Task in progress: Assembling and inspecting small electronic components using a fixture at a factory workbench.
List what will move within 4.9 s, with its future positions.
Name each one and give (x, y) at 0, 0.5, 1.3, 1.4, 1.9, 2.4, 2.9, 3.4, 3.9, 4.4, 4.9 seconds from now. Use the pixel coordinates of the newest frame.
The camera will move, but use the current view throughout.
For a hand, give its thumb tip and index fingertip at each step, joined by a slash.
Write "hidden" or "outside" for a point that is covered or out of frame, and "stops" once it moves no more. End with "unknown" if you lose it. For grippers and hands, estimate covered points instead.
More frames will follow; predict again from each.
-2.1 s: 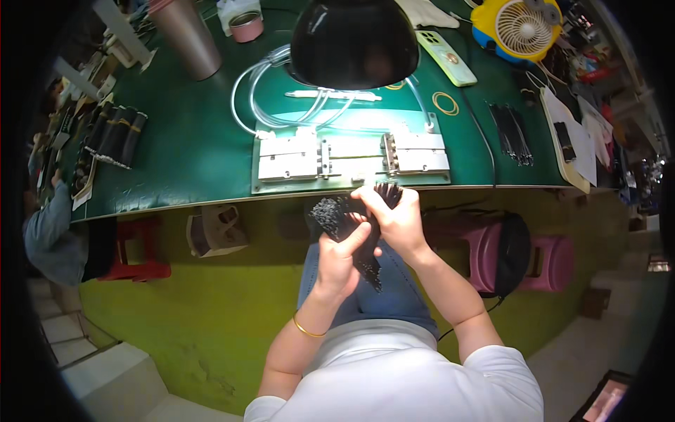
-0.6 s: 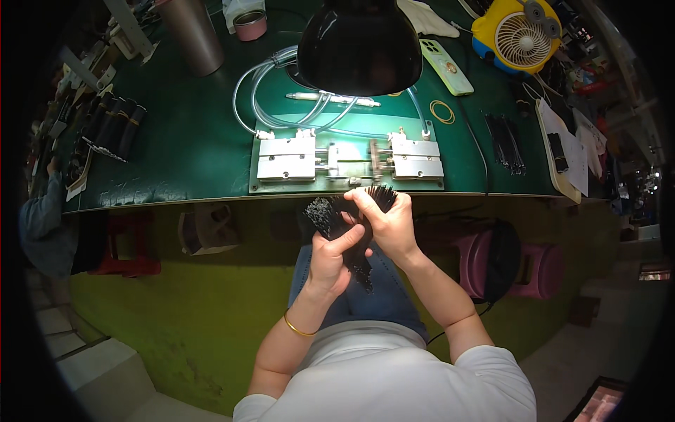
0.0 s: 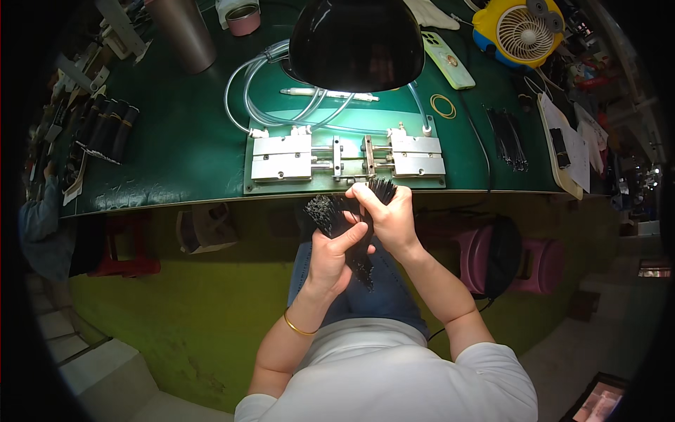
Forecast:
bundle of thin black wires: (332, 222) (331, 221) (330, 220) (332, 219) (342, 245) (343, 231) (331, 219) stops
bundle of thin black wires: (377, 203) (375, 209) (378, 202) (378, 201) (388, 230) (389, 218) (377, 201) (380, 200) (377, 206) (379, 200) (377, 205)
left hand: (362, 225)/(357, 219) (360, 218)/(360, 215) (362, 218)/(359, 217) (362, 218)/(358, 216) (367, 244)/(371, 233) (367, 232)/(370, 221) (357, 220)/(359, 209) (357, 217)/(359, 203) (357, 220)/(359, 210) stops
right hand: (358, 187)/(352, 197) (351, 195)/(350, 206) (358, 187)/(352, 197) (359, 186)/(353, 196) (367, 216)/(366, 229) (370, 201)/(363, 206) (356, 189)/(349, 196) (358, 183)/(351, 194) (356, 188)/(349, 200) (357, 185)/(351, 196) (354, 189)/(347, 202)

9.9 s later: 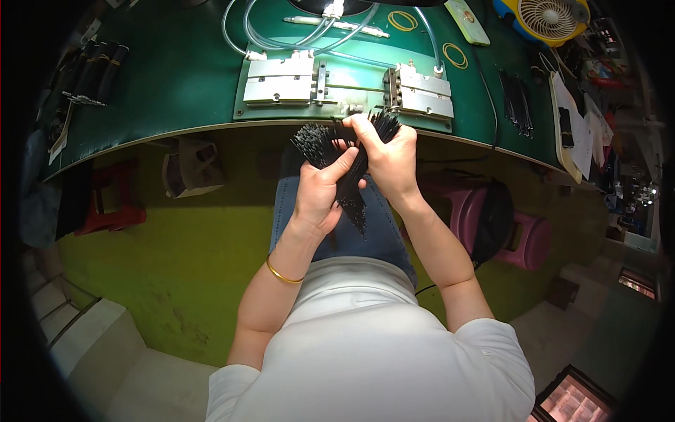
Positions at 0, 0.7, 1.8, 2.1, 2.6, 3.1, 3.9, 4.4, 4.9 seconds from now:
bundle of thin black wires: (322, 151) (323, 148) (325, 149) (325, 149) (324, 151) (323, 150) (272, 239) (277, 210) (305, 203)
bundle of thin black wires: (379, 138) (380, 136) (382, 135) (380, 135) (380, 138) (379, 135) (415, 209) (506, 103) (520, 104)
left hand: (352, 150)/(352, 145) (356, 146)/(358, 143) (358, 148)/(359, 143) (356, 145)/(358, 141) (357, 147)/(355, 141) (355, 144)/(358, 141) (274, 211)/(287, 215) (284, 182)/(291, 183) (311, 180)/(319, 182)
right hand: (355, 119)/(346, 128) (362, 112)/(353, 125) (360, 114)/(353, 127) (356, 120)/(350, 126) (358, 120)/(351, 126) (363, 115)/(354, 125) (420, 180)/(411, 189) (502, 73)/(517, 81) (358, 199)/(365, 174)

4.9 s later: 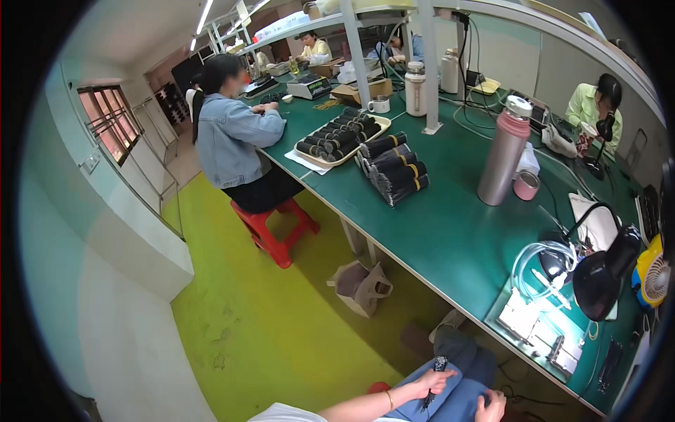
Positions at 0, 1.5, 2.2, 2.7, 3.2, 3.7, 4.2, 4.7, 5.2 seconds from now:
bundle of thin black wires: (433, 382) (436, 383) (468, 388) (462, 391) (458, 389) (464, 391) (462, 390) (457, 412) (481, 404)
left hand: (451, 371)/(454, 375) (453, 370)/(456, 373) (484, 385)/(486, 384) (475, 388)/(478, 387) (473, 387)/(477, 388) (477, 388)/(483, 390) (473, 393)/(469, 399) outside/(447, 420) (452, 342)/(457, 323)
right hand: (473, 402)/(489, 388) (472, 373)/(486, 363) (480, 391)/(473, 382) (480, 394)/(475, 391) (477, 390)/(472, 394) (481, 393)/(477, 397) (485, 398)/(468, 391) (463, 395)/(452, 404) (493, 386)/(476, 385)

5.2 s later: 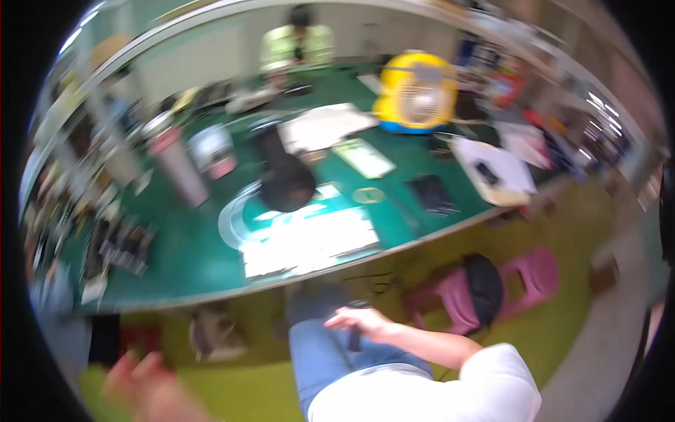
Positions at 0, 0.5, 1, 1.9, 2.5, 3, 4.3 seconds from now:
bundle of thin black wires: (355, 325) (351, 347) (353, 347) (354, 349) (344, 349) (343, 350) (352, 348)
left hand: (188, 327)/(190, 312) (220, 268)/(218, 235) (208, 278)/(191, 213) (145, 264)/(132, 269) (120, 255)/(120, 259) unknown
right hand: (343, 308)/(333, 319) (335, 329)/(328, 343) (332, 332)/(326, 347) (341, 328)/(353, 340) (331, 333)/(342, 341) (330, 335)/(341, 343) (340, 326)/(351, 338)

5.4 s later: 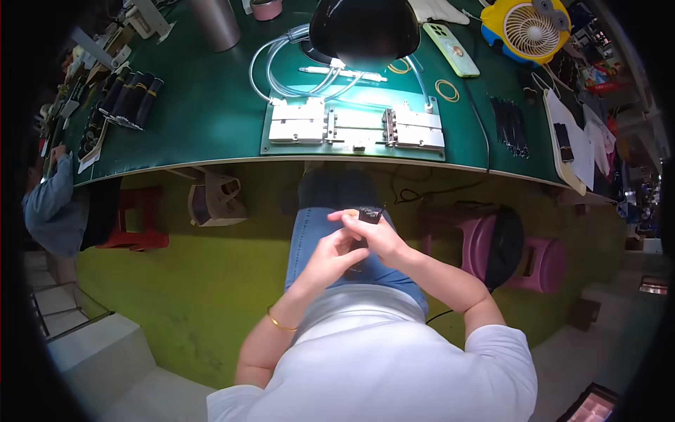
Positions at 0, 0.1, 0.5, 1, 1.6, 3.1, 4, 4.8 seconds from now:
bundle of thin black wires: (366, 227) (362, 232) (359, 264) (369, 283) (346, 222) (341, 183) stops
left hand: (362, 245)/(365, 236) (366, 250)/(368, 240) (371, 272)/(375, 263) (379, 291)/(383, 287) (362, 231)/(364, 227) (363, 190)/(365, 183) stops
right hand: (345, 214)/(332, 217) (341, 222)/(330, 226) (346, 236)/(334, 246) (349, 236)/(333, 243) (356, 206)/(354, 211) (361, 154)/(351, 164) (355, 159)/(349, 169) (360, 151)/(352, 162)

